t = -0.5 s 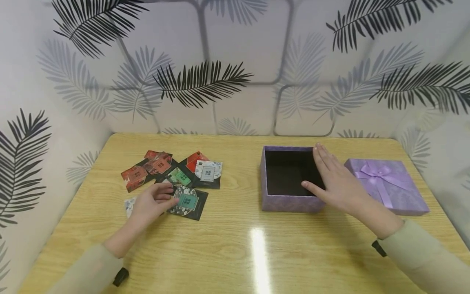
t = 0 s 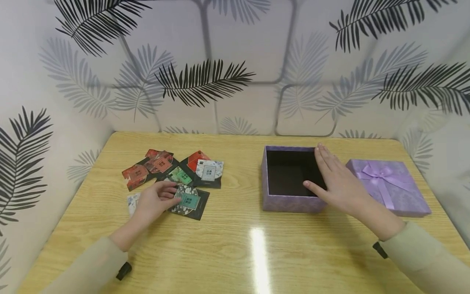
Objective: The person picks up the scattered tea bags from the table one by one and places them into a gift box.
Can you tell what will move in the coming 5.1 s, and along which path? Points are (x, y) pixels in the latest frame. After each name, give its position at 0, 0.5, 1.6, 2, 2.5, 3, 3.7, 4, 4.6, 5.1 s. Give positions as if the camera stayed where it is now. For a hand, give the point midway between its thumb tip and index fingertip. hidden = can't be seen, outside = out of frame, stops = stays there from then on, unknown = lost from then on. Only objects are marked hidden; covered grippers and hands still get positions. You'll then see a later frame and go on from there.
teal and black tea bag: (190, 202) (191, 202) (192, 193) (198, 186) (215, 170) (239, 153) (283, 156) (289, 171) (289, 181) (287, 182)
left hand: (184, 188) (186, 190) (186, 185) (192, 176) (210, 156) (234, 138) (277, 141) (286, 155) (289, 167) (289, 167)

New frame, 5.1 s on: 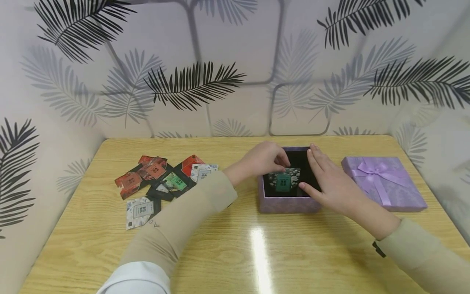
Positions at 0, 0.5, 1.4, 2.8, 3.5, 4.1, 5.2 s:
white and black tea bag: (203, 171) (203, 171) (203, 171) (203, 171) (199, 181) (200, 179) (219, 155)
left hand: (284, 167) (284, 164) (246, 148) (211, 161) (212, 166) (209, 163) (222, 138)

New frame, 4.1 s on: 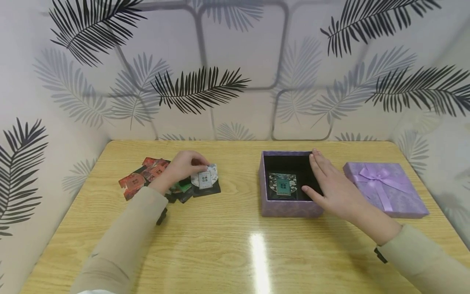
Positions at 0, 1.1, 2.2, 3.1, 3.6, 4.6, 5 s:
white and black tea bag: (206, 180) (224, 157) (280, 155) (287, 183) (285, 184) stops
left hand: (212, 165) (226, 141) (280, 139) (288, 168) (288, 169) (259, 145) (235, 141)

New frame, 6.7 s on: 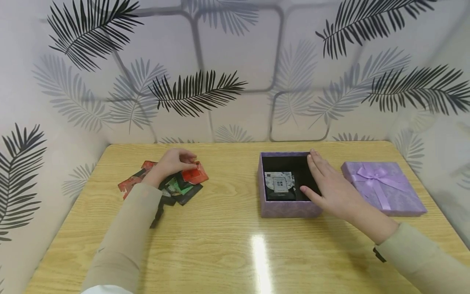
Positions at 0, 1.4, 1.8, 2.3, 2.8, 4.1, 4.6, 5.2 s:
red and black tea bag: (193, 175) (187, 170) (191, 168) (208, 161) (231, 152) (284, 172) (283, 180) (281, 186)
left hand: (200, 160) (191, 153) (193, 152) (204, 147) (222, 138) (274, 160) (276, 165) (277, 165)

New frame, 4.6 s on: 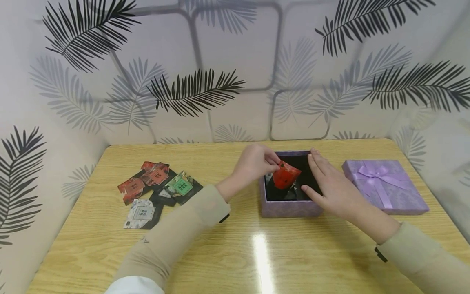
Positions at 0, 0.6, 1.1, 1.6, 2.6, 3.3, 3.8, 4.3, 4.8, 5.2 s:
left hand: (277, 165) (277, 165) (259, 153) (221, 148) (180, 164) (179, 174) stops

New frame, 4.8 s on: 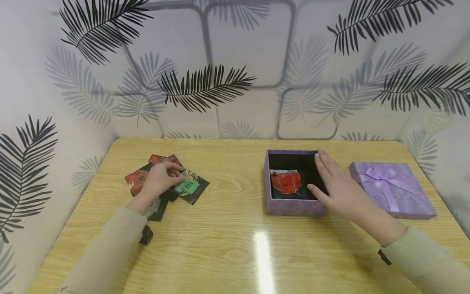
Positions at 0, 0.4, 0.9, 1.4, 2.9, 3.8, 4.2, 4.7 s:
green and black tea bag: (190, 185) (189, 184) (197, 176) (220, 160) (290, 178) (285, 187) stops
left hand: (190, 172) (189, 169) (197, 159) (218, 143) (288, 162) (290, 164) (285, 157) (259, 147)

